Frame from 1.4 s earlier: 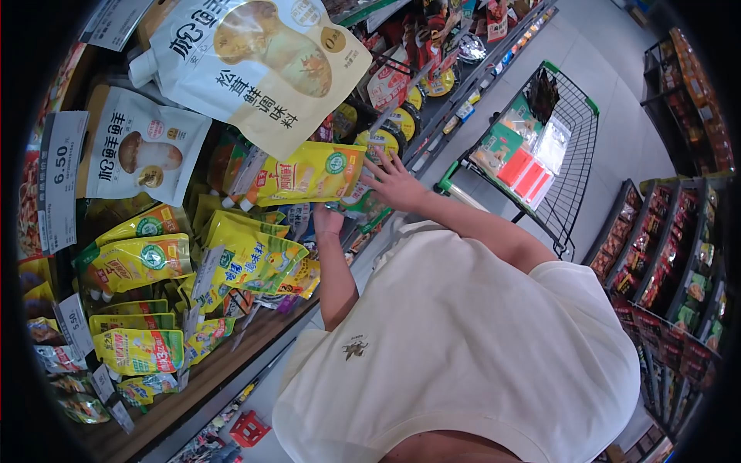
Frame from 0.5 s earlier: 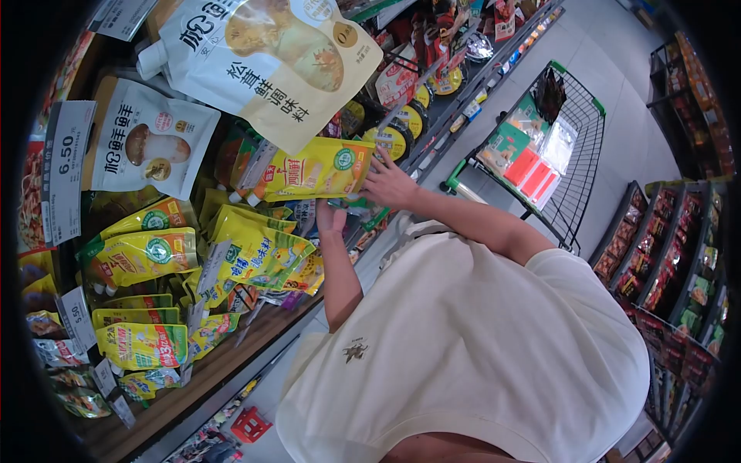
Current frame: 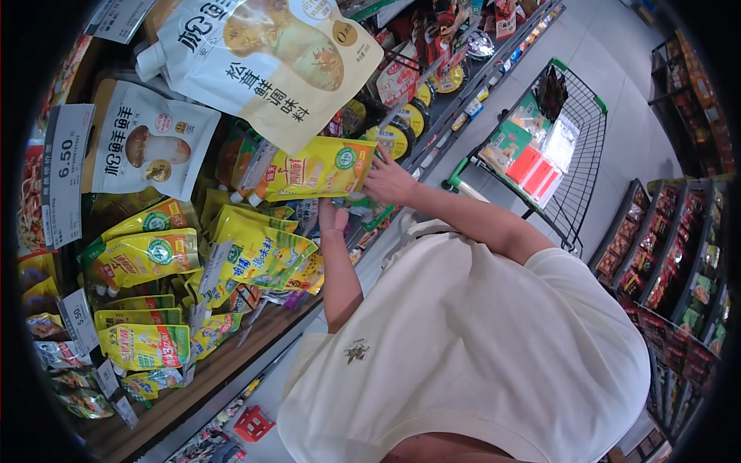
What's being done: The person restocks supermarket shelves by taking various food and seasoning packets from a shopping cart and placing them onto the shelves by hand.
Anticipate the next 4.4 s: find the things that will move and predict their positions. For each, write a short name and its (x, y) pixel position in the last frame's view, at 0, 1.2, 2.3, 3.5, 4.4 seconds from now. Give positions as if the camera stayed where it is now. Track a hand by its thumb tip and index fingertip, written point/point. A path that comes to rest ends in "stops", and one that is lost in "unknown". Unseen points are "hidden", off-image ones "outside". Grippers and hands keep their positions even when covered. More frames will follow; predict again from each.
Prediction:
wire shopping cart with green trim: (542, 154) (542, 154) (542, 154) (568, 161) (579, 131)
small green seasoning packet: (361, 206) (353, 139) (343, 142) (345, 151) (345, 151)
left hand: (330, 188)/(331, 176) (332, 186)/(330, 179) (318, 164)/(327, 148) (480, 146)/(476, 144) (501, 122)/(497, 124)
right hand: (361, 189)/(351, 174) (398, 186)/(383, 162) (488, 186)/(491, 166) (580, 213)/(580, 210) (591, 184)/(590, 182)

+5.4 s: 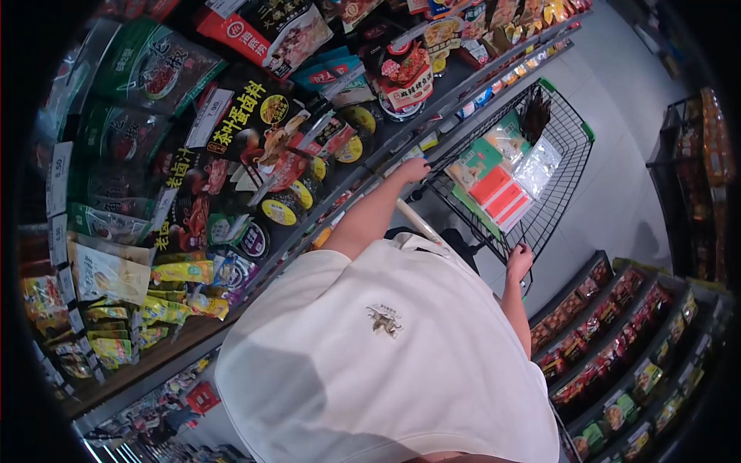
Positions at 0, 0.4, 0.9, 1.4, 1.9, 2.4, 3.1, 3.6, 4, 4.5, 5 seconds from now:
wire shopping cart with green trim: (512, 179) (531, 168) (563, 175) (576, 174) (580, 176) (552, 166) (513, 175) (486, 192) (463, 214) stops
black braising sauce pouch: (531, 119) (531, 119) (531, 119) (537, 112) (542, 114) (474, 111) (289, 234) (240, 243) (226, 223) (204, 212) (201, 205)
left hand: (429, 168)/(425, 169) (440, 166)/(437, 165) (479, 150)/(473, 142) (559, 121)/(549, 121) (553, 119)/(548, 123) (489, 84)/(490, 87) (244, 253)/(254, 243) (194, 266)/(201, 255) (178, 239)/(185, 228) (162, 221)/(165, 209) (157, 212)/(160, 196)
right hand: (519, 246)/(519, 243) (527, 241)/(527, 240) (522, 232)/(524, 231) (533, 235)/(537, 229) (534, 236)/(538, 228) (521, 229)/(524, 220) (466, 192)/(466, 194) (422, 196)/(427, 179) (264, 245)/(245, 227) (203, 239)/(178, 224) (196, 218)/(172, 205)

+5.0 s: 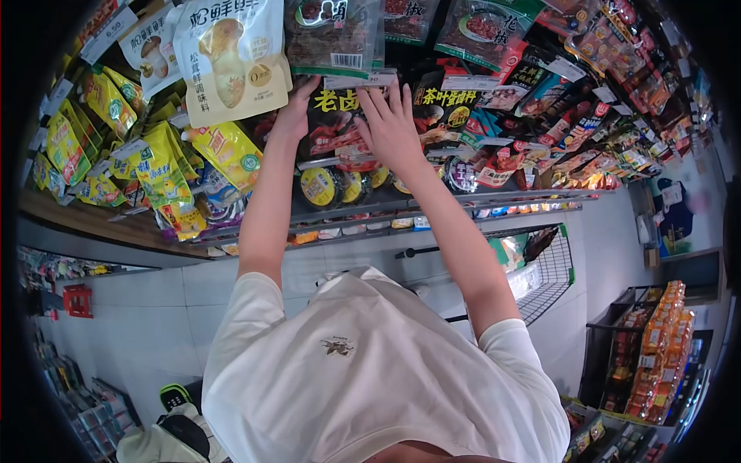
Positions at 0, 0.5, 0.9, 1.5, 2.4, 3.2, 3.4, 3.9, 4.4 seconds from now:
wire shopping cart with green trim: (527, 273) (527, 273) (527, 273) (527, 273) (527, 273) (538, 279) (536, 281) (532, 287) (538, 292)
black braising sauce pouch: (345, 116) (345, 117) (344, 117) (345, 117) (345, 106) (376, 102) stops
left hand: (316, 73)/(324, 66) (312, 78)/(321, 70) (310, 78)/(323, 75) (315, 78)/(328, 74) (345, 105)/(337, 83) (377, 105)/(362, 84) (405, 161)/(396, 141) (470, 250)/(477, 245) (472, 263)/(471, 261)
right hand: (358, 120)/(362, 87) (356, 119)/(357, 87) (353, 120)/(354, 89) (354, 120)/(357, 86) (365, 134)/(364, 107) (486, 283)/(491, 285) (489, 282)/(486, 287) (486, 287)/(482, 292) (484, 293)/(484, 291)

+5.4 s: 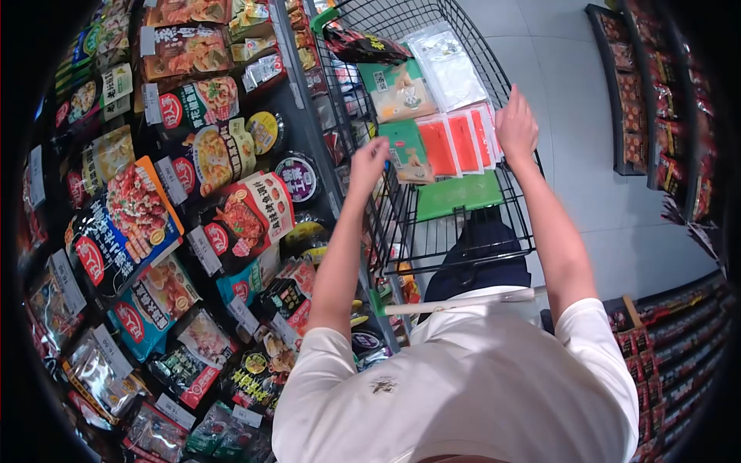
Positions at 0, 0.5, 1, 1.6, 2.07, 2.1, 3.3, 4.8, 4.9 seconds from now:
wire shopping cart with green trim: (438, 133) (437, 117) (438, 121) (430, 141) (425, 174) stops
black braising sauce pouch: (365, 49) (370, 48) (367, 52) (339, 253) (316, 367) (317, 375) (303, 393) (294, 371) (293, 368)
left hand: (386, 145)/(387, 141) (367, 47)/(355, 46) (355, 67)/(358, 69) (312, 275)/(314, 271) (298, 392)/(299, 389) (298, 398)/(299, 395) (294, 426)/(287, 422) (289, 412)/(281, 409) (286, 410)/(280, 407)
right hand: (505, 109)/(516, 87) (505, 109)/(516, 85) (504, 110)/(517, 85) (493, 157)/(501, 125) (380, 318)/(374, 289) (370, 333)/(364, 303) (311, 401)/(311, 396) (321, 389)/(318, 381) (325, 386)/(320, 377)

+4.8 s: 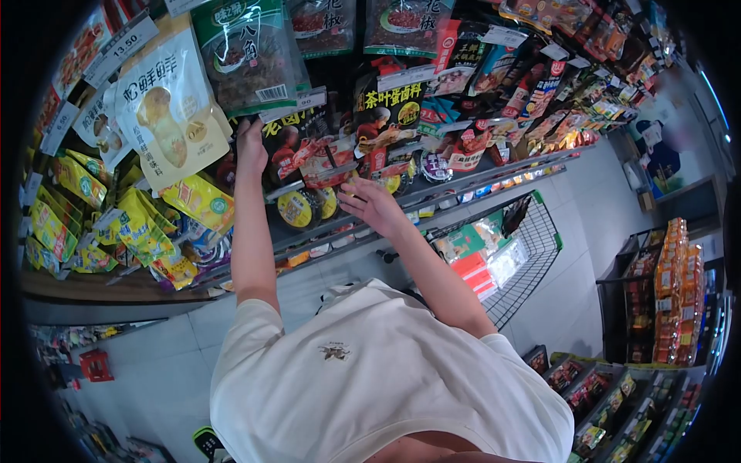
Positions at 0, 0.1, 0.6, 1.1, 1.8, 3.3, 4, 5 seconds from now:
wire shopping cart with green trim: (496, 257) (496, 257) (496, 257) (496, 257) (491, 269) (477, 253) (482, 251) (469, 255)
black braising sauce pouch: (301, 139) (300, 137) (295, 129) (294, 123) stops
black braising sauce pouch: (514, 215) (514, 215) (514, 215) (514, 215) (514, 215) (514, 215) (490, 202) (404, 197)
left hand: (260, 118)/(260, 105) (259, 114)/(260, 103) (259, 120)/(257, 110) (332, 187)/(339, 178) (409, 248)/(415, 247) (482, 218)/(477, 218) (491, 203)/(484, 205) (360, 171)/(366, 169)
right hand: (360, 186)/(355, 181) (368, 192)/(361, 185) (465, 245)/(472, 240) (437, 270)/(447, 259) (429, 281)/(439, 262) (504, 280)/(516, 277) (502, 280)/(513, 275) (449, 234)/(444, 224)

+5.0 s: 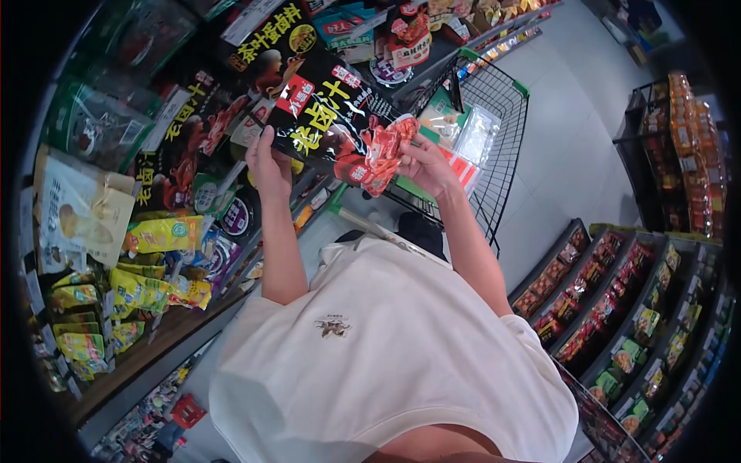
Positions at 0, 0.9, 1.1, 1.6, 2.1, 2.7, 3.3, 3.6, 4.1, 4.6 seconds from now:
wire shopping cart with green trim: (461, 150) (461, 150) (461, 150) (461, 150) (461, 150) (450, 152) (455, 151) (464, 148) (466, 141) (474, 137)
black braising sauce pouch: (338, 125) (224, 136) (223, 139) (219, 130) (212, 121) (210, 109) (213, 105) (213, 105) (213, 105) hidden
left hand: (267, 128)/(274, 122) (170, 132)/(171, 122) (168, 140)/(170, 127) (169, 133)/(168, 120) (161, 128)/(159, 120) (168, 130)/(163, 125) (338, 147)/(339, 132) (390, 187)/(391, 180) (432, 149)/(428, 147) (464, 83)/(456, 87)
right hand: (404, 143)/(395, 134) (298, 133)/(290, 139) (295, 134)/(289, 142) (287, 138)/(285, 137) (354, 132)/(347, 128) (406, 199)/(407, 194) (417, 194)/(418, 188) (462, 190)/(468, 183) (511, 164)/(523, 162) (510, 166)/(523, 161)

